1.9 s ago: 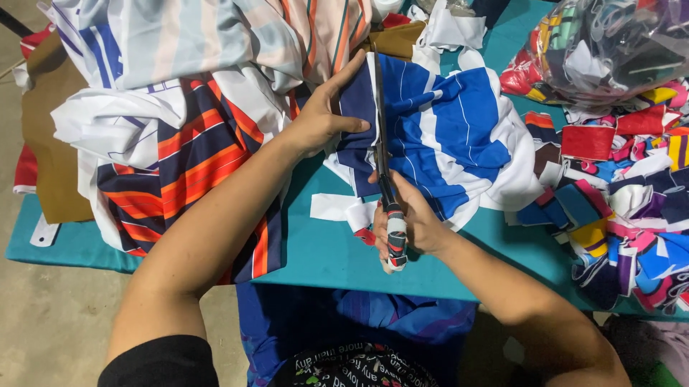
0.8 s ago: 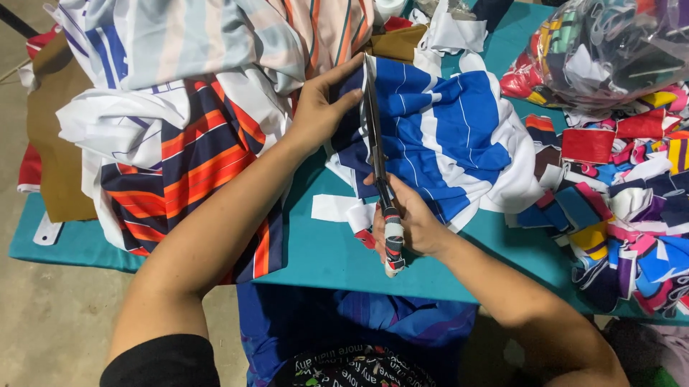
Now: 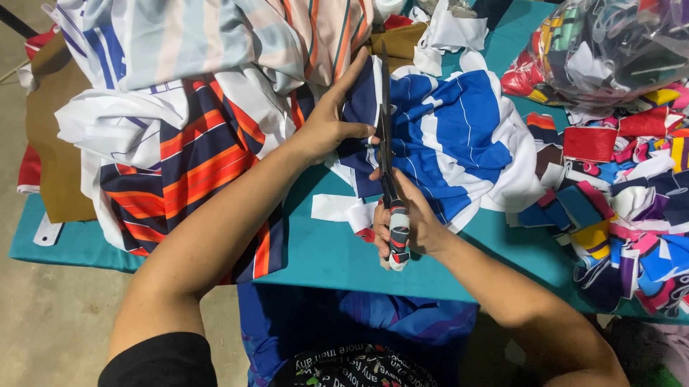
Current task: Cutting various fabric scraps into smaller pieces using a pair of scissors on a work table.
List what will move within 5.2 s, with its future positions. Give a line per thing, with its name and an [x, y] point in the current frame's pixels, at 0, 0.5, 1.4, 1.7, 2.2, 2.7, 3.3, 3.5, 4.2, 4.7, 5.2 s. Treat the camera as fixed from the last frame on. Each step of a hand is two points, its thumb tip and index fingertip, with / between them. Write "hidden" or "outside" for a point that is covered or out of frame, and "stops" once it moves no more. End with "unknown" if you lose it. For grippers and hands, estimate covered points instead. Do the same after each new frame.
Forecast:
large black scissors with cloth-wrapped handles: [386, 175] [385, 176] [380, 179] [384, 176] [382, 176] [387, 176] [384, 175] [384, 175] [380, 178] [380, 177] [494, 214]
left hand: [375, 131]/[367, 50] [375, 135]/[369, 56] [345, 84]/[357, 56] [355, 113]/[363, 50] [352, 85]/[354, 44] [362, 114]/[352, 39] [361, 102]/[354, 40] [362, 110]/[354, 36] [359, 112]/[347, 29] [352, 91]/[351, 46] [346, 98]/[369, 80]
right hand: [378, 216]/[369, 183] [379, 218]/[370, 184] [373, 225]/[364, 187] [380, 229]/[366, 186] [382, 220]/[366, 191] [383, 222]/[368, 188] [397, 228]/[367, 189] [385, 229]/[366, 187] [367, 228]/[362, 191] [374, 227]/[365, 191] [514, 280]/[507, 203]

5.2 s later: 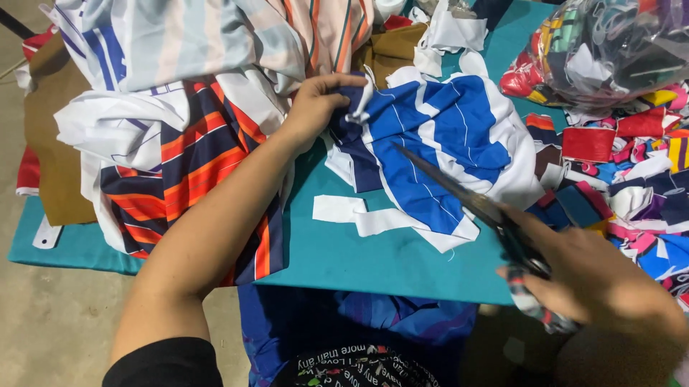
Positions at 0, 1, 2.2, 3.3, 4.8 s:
large black scissors with cloth-wrapped handles: [490, 215] [475, 106] [475, 98] [461, 98] [457, 98]
blue, navy and white striped fabric: [433, 145] [421, 152] [419, 157] [428, 159] [427, 162]
left hand: [343, 101]/[365, 82] [359, 122]/[374, 110] [371, 136]/[379, 127] [373, 135]/[380, 131] [374, 136]/[378, 133]
right hand: [510, 280]/[502, 204] [451, 164]/[486, 107] [455, 141]/[474, 119] [458, 153]/[471, 116] [454, 155]/[467, 122]

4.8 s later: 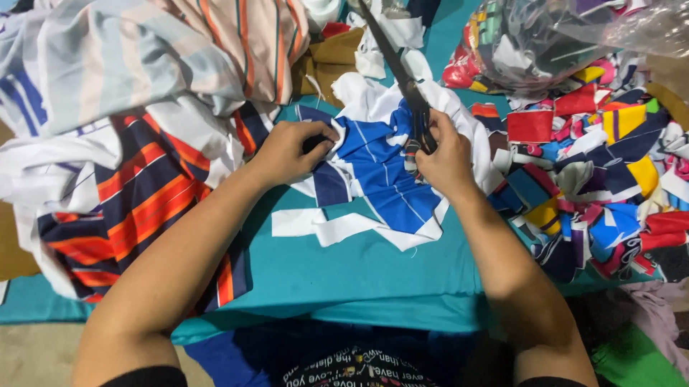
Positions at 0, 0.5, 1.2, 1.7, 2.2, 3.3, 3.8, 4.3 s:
large black scissors with cloth-wrapped handles: [410, 91] [406, 91] [405, 97] [404, 96] [429, 89] [451, 119] [480, 109] [452, 98]
blue, navy and white striped fabric: [388, 158] [383, 155] [383, 154] [382, 156] [391, 156] [402, 165] [414, 168] [408, 165]
left hand: [332, 139]/[335, 136] [324, 130]/[330, 126] [317, 122]/[324, 117] [318, 128]/[323, 124] [328, 127]/[327, 113] outside/[289, 3] [387, 162]/[385, 147] [359, 152]/[354, 142]
right hand: [416, 148]/[422, 114] [418, 150]/[421, 113] [415, 151]/[419, 114] [417, 150]/[420, 116] [428, 147]/[438, 114] [455, 171]/[459, 145] [482, 172]/[492, 141] [455, 161]/[465, 129]

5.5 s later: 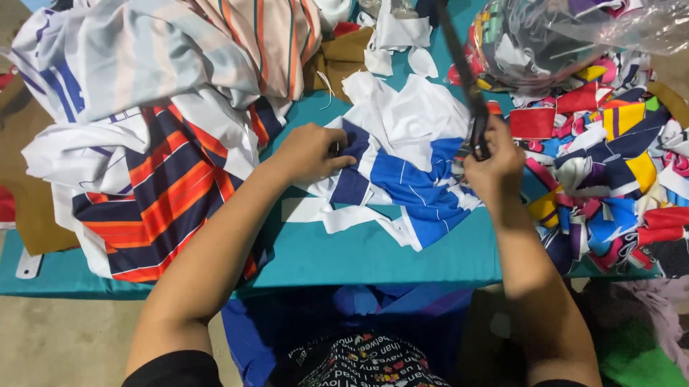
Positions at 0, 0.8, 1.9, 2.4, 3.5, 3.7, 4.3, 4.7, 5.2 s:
large black scissors with cloth-wrapped handles: [473, 95] [422, 114] [407, 137] [400, 109] [419, 106] [422, 109] [413, 104] stops
blue, navy and white striped fabric: [404, 161] [393, 163] [389, 172] [384, 170] [387, 170] stops
left hand: [351, 160]/[342, 151] [344, 124]/[347, 121] [336, 186]/[321, 187] [348, 126]/[337, 129] [360, 178]/[353, 188] [361, 168]/[376, 164] [365, 147]/[358, 157] stops
right hand: [468, 152]/[480, 122] [438, 175]/[439, 135] [415, 196]/[424, 164] [410, 158]/[415, 125] [398, 155]/[425, 131] stops

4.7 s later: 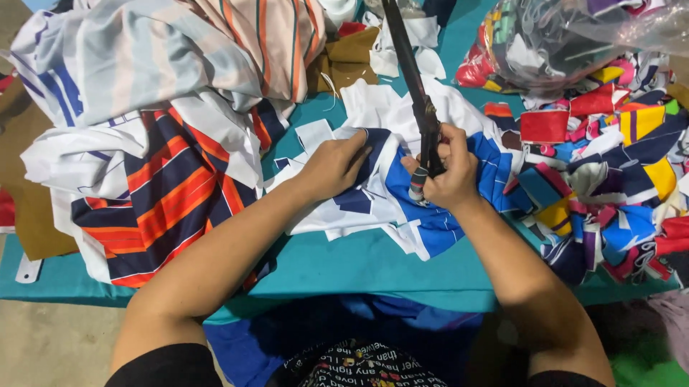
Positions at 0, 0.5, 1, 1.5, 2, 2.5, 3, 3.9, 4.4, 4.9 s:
large black scissors with cloth-wrapped handles: [423, 108] [424, 105] [419, 103] [429, 100] [402, 125] [396, 133] [481, 107] [428, 101] [415, 112] [403, 114]
blue, navy and white striped fabric: [395, 172] [396, 172] [394, 171] [396, 170] [396, 171] [395, 172] [403, 170] [399, 175] [401, 177] [404, 183]
left hand: [366, 150]/[364, 155] [368, 150]/[364, 156] [367, 153]/[365, 156] [360, 143]/[370, 138] [378, 150]/[369, 164] [368, 139]/[362, 158] [347, 133]/[377, 120] [359, 139]/[369, 136] [369, 154]/[348, 127] [367, 145]/[374, 134]
right hand: [404, 154]/[431, 131] [407, 154]/[433, 131] [403, 154]/[428, 131] [401, 146]/[430, 124] [391, 167]/[415, 139] [386, 175]/[406, 146] [436, 137]/[467, 115] [414, 147]/[442, 121] [410, 160]/[429, 128] [425, 166]/[421, 130]

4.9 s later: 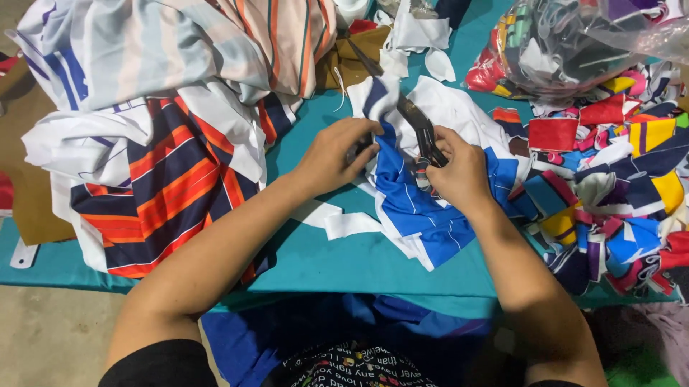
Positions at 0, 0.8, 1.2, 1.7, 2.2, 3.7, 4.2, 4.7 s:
large black scissors with cloth-wrapped handles: [412, 114] [442, 96] [451, 91] [437, 96] [437, 98] [453, 92] [446, 93] [447, 96]
left hand: [375, 144]/[383, 132] [363, 143]/[368, 126] [360, 143]/[368, 131] [363, 145]/[371, 135] [362, 147]/[371, 136] [361, 134]/[376, 130] [350, 124]/[372, 113] [345, 123]/[373, 109]
right hand: [432, 167]/[430, 130] [435, 148]/[455, 121] [435, 145]/[454, 117] [429, 150]/[448, 120] [424, 151]/[445, 120] [431, 143]/[462, 113] [432, 145]/[462, 116] [430, 146]/[457, 118]

